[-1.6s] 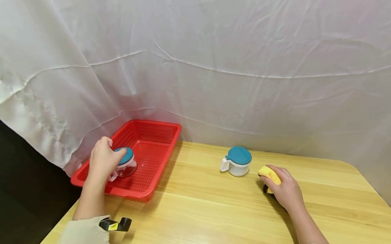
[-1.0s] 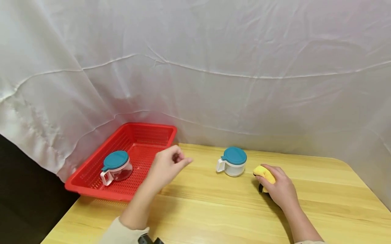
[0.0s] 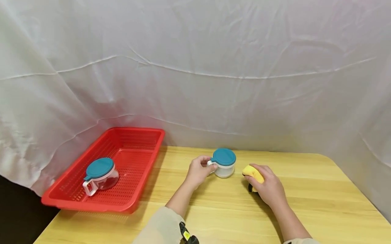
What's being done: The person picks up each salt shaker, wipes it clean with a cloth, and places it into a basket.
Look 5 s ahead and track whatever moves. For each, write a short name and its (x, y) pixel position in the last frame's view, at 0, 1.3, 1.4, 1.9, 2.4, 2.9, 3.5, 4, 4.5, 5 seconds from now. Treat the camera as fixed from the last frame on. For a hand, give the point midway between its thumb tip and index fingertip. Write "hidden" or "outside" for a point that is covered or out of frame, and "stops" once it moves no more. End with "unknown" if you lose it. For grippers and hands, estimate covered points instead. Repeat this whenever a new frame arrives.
yellow cleaning cloth: (253, 175) (252, 175) (252, 175) (249, 175) (237, 177) (228, 180) (232, 174) (220, 181) (227, 173) (223, 180)
right hand: (249, 170) (248, 171) (248, 170) (245, 171) (234, 175) (226, 178) (231, 172) (219, 182) (226, 175) (223, 182)

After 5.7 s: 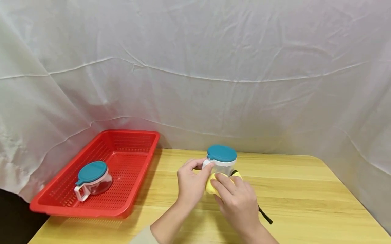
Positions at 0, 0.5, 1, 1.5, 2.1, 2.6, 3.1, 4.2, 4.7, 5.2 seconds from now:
glass salt shaker with teal lid: (221, 161) (217, 157) (220, 162) (216, 158) (216, 161) (214, 159) (217, 164) (216, 165) (210, 159) (212, 158)
yellow cleaning cloth: (218, 184) (218, 181) (224, 175) (217, 182) (222, 177) (219, 182) (227, 176) (231, 174) (219, 183) (220, 182)
left hand: (214, 162) (207, 157) (211, 159) (204, 154) (205, 155) (201, 152) (204, 156) (204, 156) (196, 149) (197, 150)
right hand: (217, 185) (220, 183) (225, 176) (217, 183) (223, 178) (219, 181) (226, 176) (231, 173) (218, 182) (220, 181)

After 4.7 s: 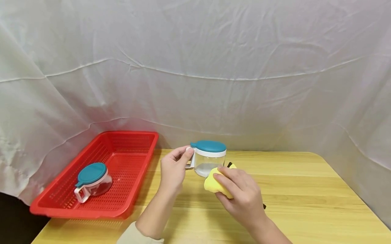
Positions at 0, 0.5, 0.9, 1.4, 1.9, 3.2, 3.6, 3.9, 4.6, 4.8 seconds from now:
glass salt shaker with teal lid: (209, 158) (211, 157) (214, 164) (208, 158) (211, 158) (207, 159) (210, 162) (211, 162) (200, 159) (201, 159)
yellow cleaning cloth: (218, 181) (218, 180) (230, 172) (223, 176) (230, 175) (232, 176) (237, 174) (238, 173) (226, 180) (227, 180)
left hand: (194, 148) (195, 149) (202, 155) (193, 148) (195, 149) (190, 147) (195, 150) (196, 151) (185, 144) (186, 144)
right hand: (217, 180) (219, 179) (230, 170) (223, 175) (229, 172) (226, 174) (230, 172) (231, 171) (220, 179) (220, 179)

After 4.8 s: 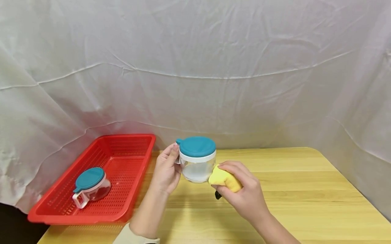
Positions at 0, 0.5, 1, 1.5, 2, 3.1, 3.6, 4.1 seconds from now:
glass salt shaker with teal lid: (197, 159) (201, 165) (204, 168) (196, 163) (195, 167) hidden hidden (188, 181)
yellow cleaning cloth: (224, 178) (229, 176) (233, 174) (223, 179) (223, 182) (217, 188) (223, 184) (222, 186)
left hand: (182, 144) (190, 149) (193, 151) (184, 145) (183, 147) unknown
right hand: (217, 178) (222, 174) (225, 172) (216, 178) (215, 181) (209, 187) (214, 183) (213, 186)

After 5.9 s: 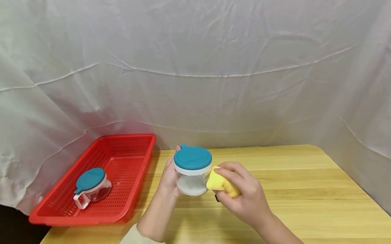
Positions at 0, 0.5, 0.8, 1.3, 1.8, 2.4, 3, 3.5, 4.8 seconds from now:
glass salt shaker with teal lid: (193, 169) (196, 168) (198, 168) (209, 168) (220, 167) (209, 154) (214, 156) (212, 158) (214, 162)
yellow cleaning cloth: (221, 182) (213, 188) (215, 186) (232, 177) (245, 167) (219, 176) (223, 173) (219, 176) (218, 176)
left hand: (186, 149) (187, 148) (190, 148) (198, 152) (205, 158) (194, 150) (200, 155) (200, 155) (205, 158)
right hand: (217, 178) (209, 193) (210, 193) (229, 175) (243, 163) (219, 176) (222, 174) (217, 177) (218, 177)

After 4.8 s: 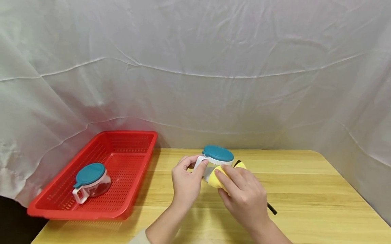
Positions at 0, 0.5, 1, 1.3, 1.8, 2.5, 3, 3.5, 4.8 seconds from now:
glass salt shaker with teal lid: (216, 162) (212, 159) (217, 162) (218, 163) (217, 159) (214, 158) (217, 162) (211, 158) (208, 158)
yellow cleaning cloth: (221, 176) (211, 186) (222, 175) (219, 178) (217, 181) (213, 184) (227, 173) (217, 180) (219, 180)
left hand: (207, 158) (202, 154) (208, 159) (210, 160) (209, 158) (204, 155) (207, 157) (199, 152) (193, 148)
right hand: (221, 177) (212, 187) (222, 176) (219, 179) (216, 182) (213, 184) (225, 173) (217, 179) (217, 179)

